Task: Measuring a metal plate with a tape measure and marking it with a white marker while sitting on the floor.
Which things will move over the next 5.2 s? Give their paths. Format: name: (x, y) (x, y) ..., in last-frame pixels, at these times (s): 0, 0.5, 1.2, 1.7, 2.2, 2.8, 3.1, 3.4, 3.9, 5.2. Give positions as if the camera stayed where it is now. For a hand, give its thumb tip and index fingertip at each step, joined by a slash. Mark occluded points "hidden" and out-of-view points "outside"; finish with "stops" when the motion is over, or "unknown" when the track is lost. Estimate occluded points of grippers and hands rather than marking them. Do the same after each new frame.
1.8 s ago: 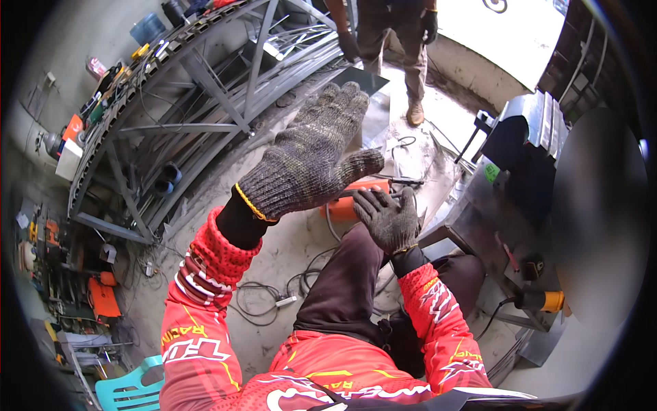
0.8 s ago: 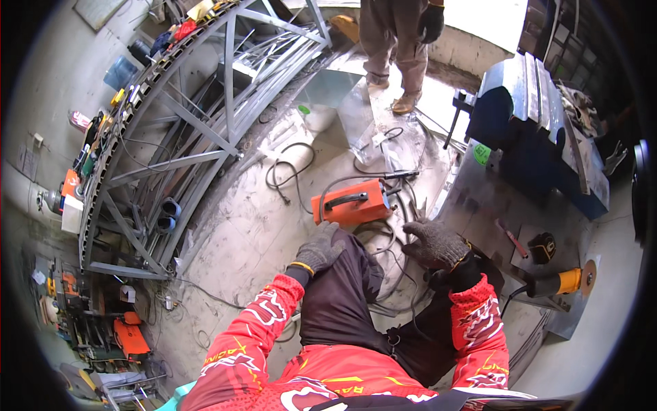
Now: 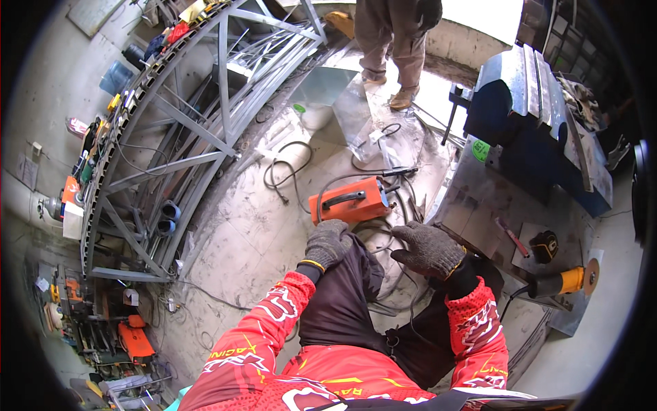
left hand: (346, 235)/(345, 225) (347, 236)/(345, 227) (350, 238)/(348, 230) (350, 229)/(348, 224) (349, 227)/(347, 222) (353, 227)/(350, 225) (351, 226)/(348, 222) (350, 229)/(348, 224) (346, 226)/(343, 221) (208, 353)/(195, 299)
right hand: (394, 256)/(397, 230) (396, 254)/(398, 231) (395, 256)/(396, 231) (394, 253)/(391, 230) (394, 253)/(390, 231) (395, 253)/(397, 230) (394, 252)/(395, 230) (394, 254)/(393, 231) (390, 251)/(385, 230) (561, 358)/(591, 308)

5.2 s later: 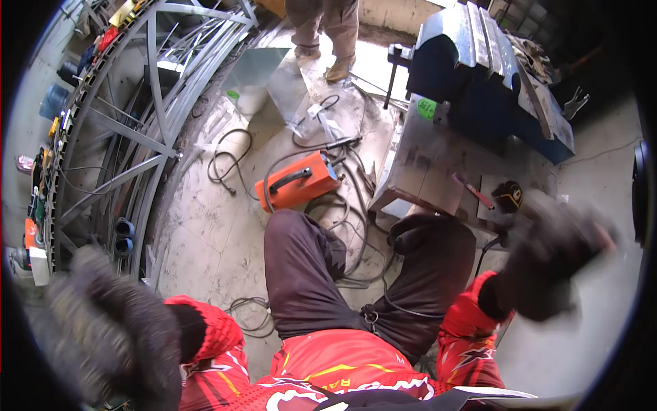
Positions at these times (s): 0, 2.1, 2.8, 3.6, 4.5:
left hand: (177, 380)/(141, 324) (219, 231)/(203, 192) (307, 219)/(305, 215) stops
right hand: (557, 301)/(579, 247) (434, 228)/(438, 183) (364, 235)/(364, 214) stops

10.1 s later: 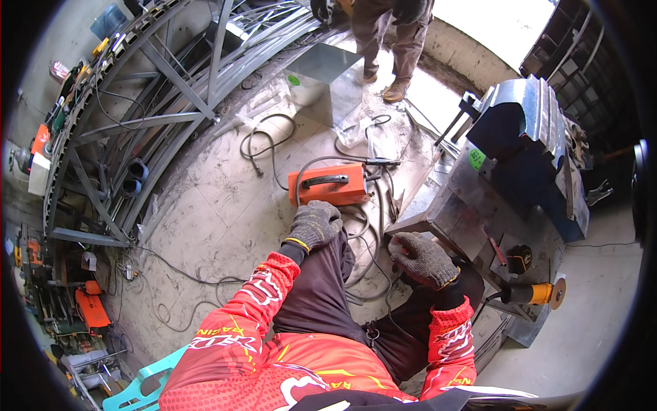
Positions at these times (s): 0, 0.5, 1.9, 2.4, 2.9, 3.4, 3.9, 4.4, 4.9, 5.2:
left hand: (340, 223)/(336, 218) (339, 223)/(335, 216) (339, 223)/(336, 216) (338, 223)/(336, 216) (339, 223)/(335, 216) (338, 221)/(336, 216) (336, 222)/(333, 217) (327, 214)/(324, 202) (326, 212)/(326, 200) (318, 214)/(317, 202)
right hand: (393, 257)/(399, 240) (394, 258)/(400, 241) (394, 257)/(400, 240) (394, 257)/(400, 241) (394, 256)/(400, 241) (394, 253)/(399, 238) (391, 249)/(397, 231) (437, 277)/(450, 259) (420, 321)/(435, 309) (421, 321)/(433, 309)

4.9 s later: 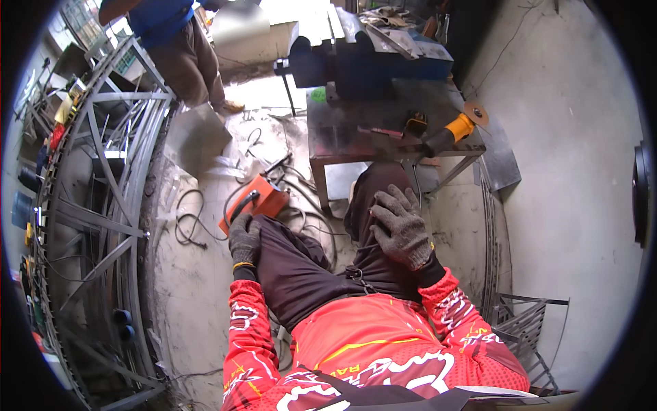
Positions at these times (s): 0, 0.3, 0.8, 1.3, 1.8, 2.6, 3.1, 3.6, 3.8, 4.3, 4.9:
small square metal plate: hidden hidden hidden (338, 152) (325, 158) (307, 166) (333, 149) (334, 146) (329, 147) hidden hidden
pink marker pen: (382, 132) (382, 132) (382, 132) (382, 132) (382, 132) (382, 132) (378, 134) (386, 118) (383, 120) (389, 130) hidden
black and yellow tape measure: (415, 124) (415, 124) (415, 124) (415, 124) (415, 124) (421, 123) (430, 129) stops
left hand: (255, 223)/(249, 217) (252, 230)/(245, 223) (320, 174)/(315, 141) (322, 166)/(332, 139) (319, 174)/(324, 144) (298, 188)/(298, 150) (320, 167)/(317, 133) (320, 167)/(320, 122) (312, 176)/(299, 131) (303, 278)/(301, 271) (334, 281)/(333, 275)
right hand: (376, 229)/(375, 209) (378, 228)/(375, 210) (376, 229)/(374, 211) (377, 228)/(376, 211) (377, 226)/(377, 210) (416, 125)/(421, 105) (382, 141)/(387, 130) (391, 125)/(396, 123) (395, 125)/(396, 119) (375, 186)/(372, 172) (335, 228)/(327, 225)

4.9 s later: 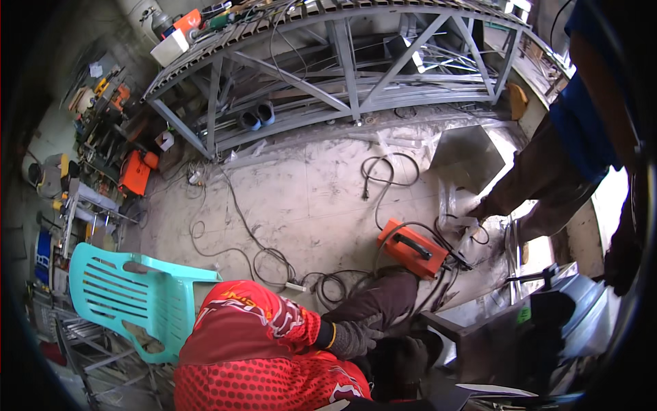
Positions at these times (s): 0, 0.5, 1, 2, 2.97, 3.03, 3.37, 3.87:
metal try square: hidden hidden hidden hidden (323, 95) (325, 135) (307, 238) (335, 238)
left hand: (351, 353)/(356, 351) (346, 367)/(349, 362) (334, 316)/(332, 312) (358, 14)/(345, 17) (307, 115)/(309, 109) (308, 165)/(309, 159) (294, 277)/(291, 266) (322, 278)/(319, 271)
right hand: (401, 346)/(404, 339) (369, 359)/(368, 357) (340, 337)/(338, 337) (320, 198)/(320, 201) (341, 210)/(342, 211) (348, 216)/(348, 216) (360, 238)/(359, 237) (299, 359)/(300, 357)

